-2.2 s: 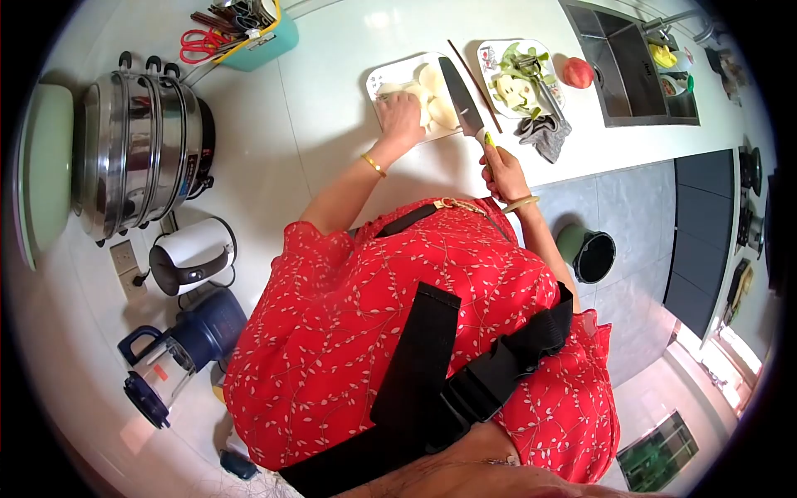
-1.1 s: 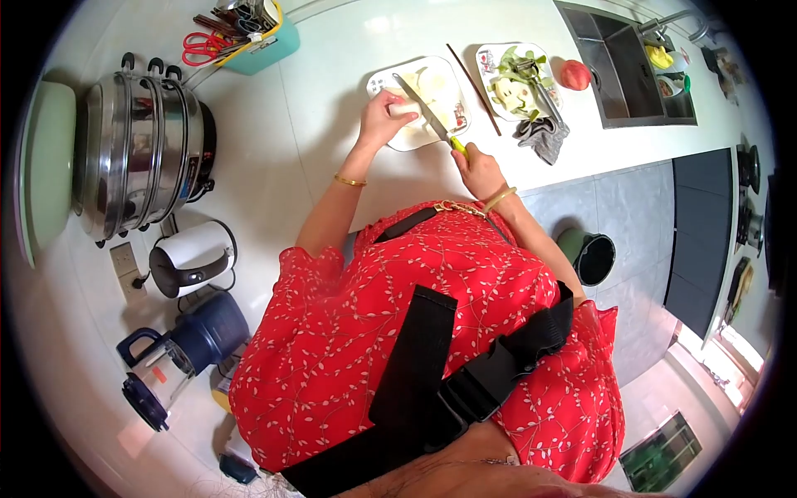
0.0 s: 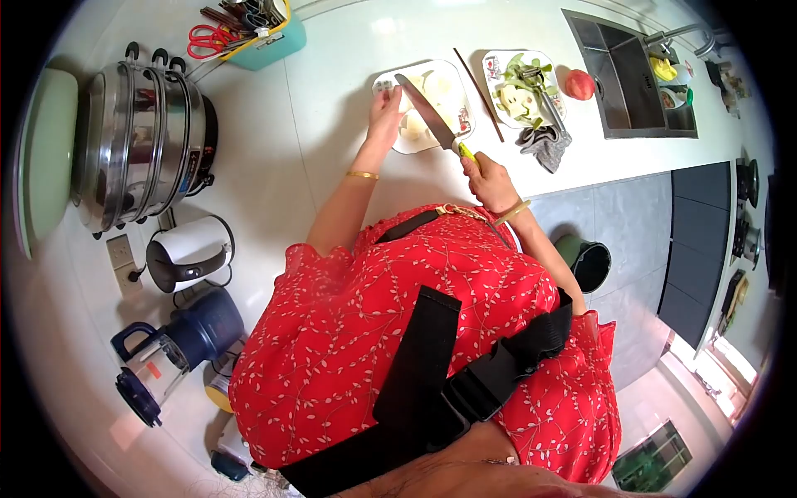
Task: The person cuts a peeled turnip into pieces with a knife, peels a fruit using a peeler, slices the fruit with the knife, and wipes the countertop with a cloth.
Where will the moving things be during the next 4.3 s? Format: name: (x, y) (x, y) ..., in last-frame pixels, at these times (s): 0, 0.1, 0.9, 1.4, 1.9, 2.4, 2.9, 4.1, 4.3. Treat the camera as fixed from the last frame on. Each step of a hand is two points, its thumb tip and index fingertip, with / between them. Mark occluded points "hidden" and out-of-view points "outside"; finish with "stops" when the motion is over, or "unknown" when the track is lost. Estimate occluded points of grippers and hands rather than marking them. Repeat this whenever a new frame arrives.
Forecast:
kitchen knife with yellow-green handle: (442, 131) (442, 131) (439, 131) (456, 127) (477, 123) (468, 133) (489, 124) (476, 129) (466, 131)
peeled white turnip chunk: hidden hidden hidden hidden hidden hidden (428, 121) (422, 94) (414, 98)
left hand: (396, 89)/(399, 88) (396, 89)/(399, 87) (393, 94)/(404, 92) (394, 94)/(403, 96) (404, 112)/(406, 105) (408, 110)/(410, 111) (434, 131)/(436, 115) (427, 102)/(429, 98) (419, 102)/(417, 98)
right hand: (463, 160)/(472, 171) (461, 161)/(472, 170) (462, 156)/(462, 177) (477, 155)/(473, 175) (495, 154)/(489, 173) (485, 162)/(485, 181) (503, 158)/(500, 174) (492, 165)/(495, 178) (486, 167)/(491, 177)

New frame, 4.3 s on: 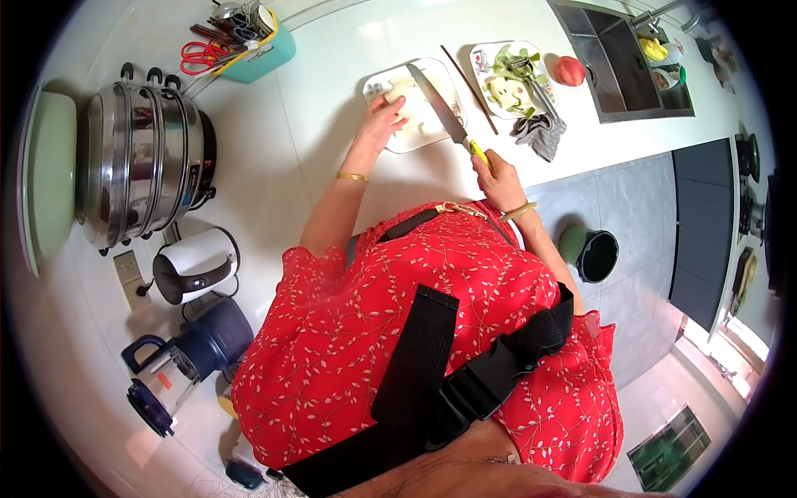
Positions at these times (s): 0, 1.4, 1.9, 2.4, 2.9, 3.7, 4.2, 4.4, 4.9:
kitchen knife with yellow-green handle: (451, 123) (436, 128) (430, 125) (425, 127) (440, 130) (487, 116) (482, 113) (460, 115) (429, 123)
peeled white turnip chunk: (423, 82) (423, 82) hidden hidden hidden hidden (434, 70) (406, 75) (395, 102)
left hand: (402, 99)/(401, 95) (397, 98)/(390, 99) (400, 103)/(395, 106) (402, 104)/(397, 105) (393, 107)/(395, 102) (440, 97)/(429, 75) (438, 80)/(430, 66) (416, 79)/(410, 77) (404, 104)/(397, 98)
right hand: (474, 159)/(480, 168) (455, 159)/(470, 165) (450, 158)/(464, 164) (443, 161)/(456, 164) (463, 153)/(464, 173) (501, 151)/(498, 171) (495, 149)/(494, 166) (477, 148)/(485, 158) (444, 150)/(458, 155)

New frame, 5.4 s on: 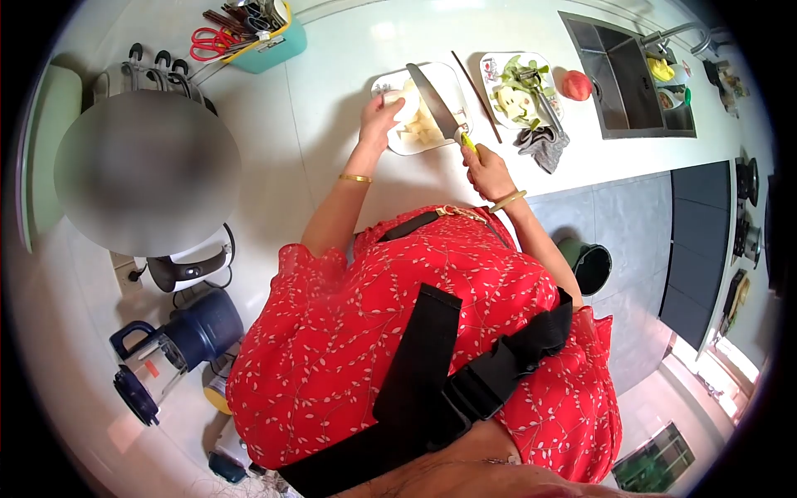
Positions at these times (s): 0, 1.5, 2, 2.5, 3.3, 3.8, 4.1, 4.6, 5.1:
kitchen knife with yellow-green handle: (447, 122) (439, 133) (441, 131) (488, 119) (522, 128) (591, 150) (561, 129) (544, 136) (544, 149)
long brown chopstick: (478, 96) (478, 96) (478, 96) (478, 96) (478, 96) (478, 96) (478, 96) (424, 100) (429, 113)
gray cloth: (543, 147) (543, 147) (543, 147) (543, 147) (543, 147) (543, 147) (543, 147) (543, 147) (493, 155)
left hand: (403, 99)/(400, 95) (404, 101)/(400, 97) (404, 103)/(406, 103) (409, 118)/(399, 107) (411, 123)/(408, 115) (442, 136)/(443, 130) (442, 133)/(440, 129) (450, 142)/(440, 149) (449, 166)/(443, 170)
right hand: (463, 149)/(469, 166) (459, 162)/(470, 171) (460, 154)/(460, 176) (502, 148)/(496, 167) (517, 176)/(529, 174) (569, 171)/(578, 178) (546, 157)/(558, 160) (533, 160)/(542, 156) (505, 170)/(510, 155)

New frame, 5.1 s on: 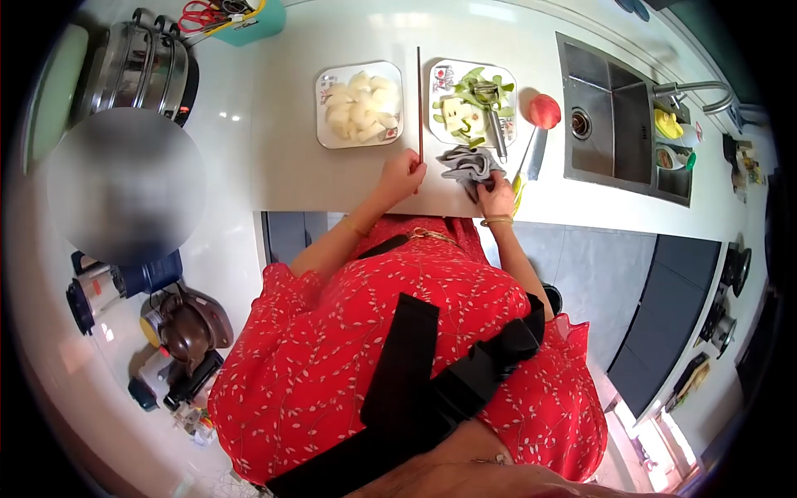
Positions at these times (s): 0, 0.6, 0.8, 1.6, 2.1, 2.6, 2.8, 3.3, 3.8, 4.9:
long brown chopstick: (420, 106) (420, 167) (328, 186) (239, 137) (122, 29) hidden hidden hidden hidden hidden
gray cloth: (472, 168) (436, 166) (458, 158) (427, 202) stops
red peach: (544, 112) (544, 112) (544, 112) (544, 112) (544, 112) (544, 112) (544, 112) (544, 112) (521, 160) (330, 97)
metal peeler: (493, 117) (493, 117) (493, 117) (493, 117) (493, 117) (493, 117) (493, 117) (493, 117) (493, 117) (437, 129)
left hand: (425, 166)/(418, 169) (390, 206)/(386, 201) (309, 204)/(306, 203) (276, 184)/(281, 195) (273, 176)/(282, 182) (267, 176)/(274, 180) (269, 173)/(275, 173) (348, 179)/(353, 173) (346, 173)/(354, 166) (287, 79)/(334, 89)
right hand: (481, 185)/(489, 172) (441, 160)/(452, 164) (471, 157)/(481, 161) (292, 88)/(290, 108) (107, 25)/(116, 23) (165, 30)/(172, 11) (153, 56)/(154, 43) (490, 208)/(498, 203) (512, 178)/(531, 143) (411, 157)/(426, 140)

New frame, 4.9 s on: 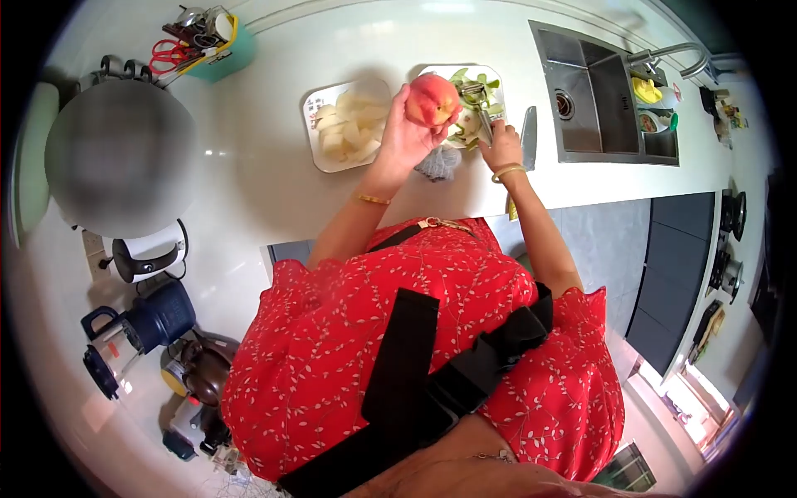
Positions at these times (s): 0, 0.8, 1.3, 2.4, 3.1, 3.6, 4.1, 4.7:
red peach: (431, 101) (443, 108) (458, 111) (470, 133) (454, 112) (447, 109) (452, 102) (450, 71)
metal peeler: (482, 113) (503, 120) (493, 130) (483, 126) (475, 118) (490, 112) (463, 109) (475, 103)
left hand: (403, 86)/(443, 92) (409, 89)/(440, 99) (423, 87)/(452, 94) (439, 97)/(460, 106) (419, 89)/(445, 98) (414, 88)/(439, 96) (420, 78)/(440, 86) (424, 49)/(436, 55)
right hand: (486, 141)/(495, 124) (513, 131)/(494, 135) (509, 143)/(491, 152) (490, 145)/(479, 150) (486, 135)/(475, 142) (499, 127)/(485, 131) (474, 125)/(470, 136) (483, 117)/(478, 131)

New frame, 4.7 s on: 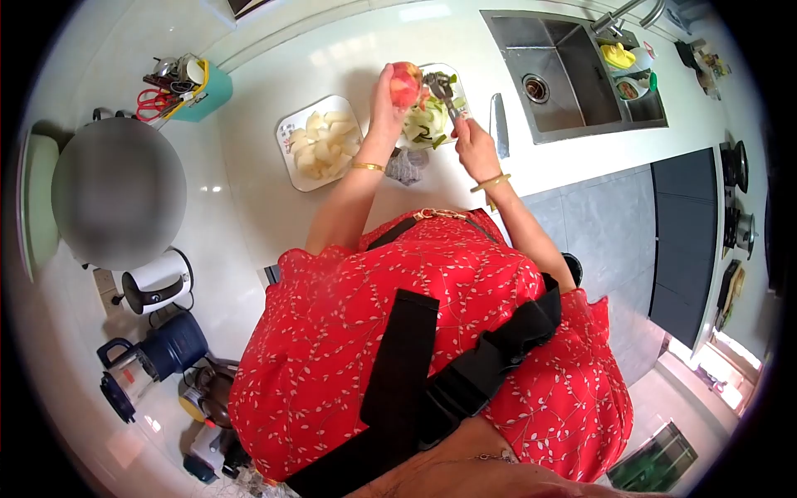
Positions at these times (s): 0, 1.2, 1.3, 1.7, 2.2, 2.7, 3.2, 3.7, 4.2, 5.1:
red peach: (405, 85) (409, 92) (406, 87) (404, 70) (405, 83) (410, 81) (401, 69) (398, 74) (401, 68) (401, 80)
metal peeler: (451, 107) (447, 97) (442, 101) (445, 102) (448, 104) (446, 86) (443, 99) (420, 122) (427, 107) (448, 88)
left hand: (388, 67)/(403, 69) (384, 70)/(412, 74) (380, 67)/(409, 70) (380, 53)/(406, 60) (393, 61)/(411, 66) (380, 63)/(413, 69) (368, 56)/(402, 63) (369, 60)/(403, 66) stops
right hand: (457, 120)/(457, 134) (457, 110)/(456, 126) (448, 116)/(450, 128) (440, 135)/(439, 147) (444, 114)/(454, 121) (454, 100)/(455, 114) (448, 118)/(449, 126) (426, 137)/(432, 143) (426, 128)/(437, 131) (460, 102)/(454, 126)

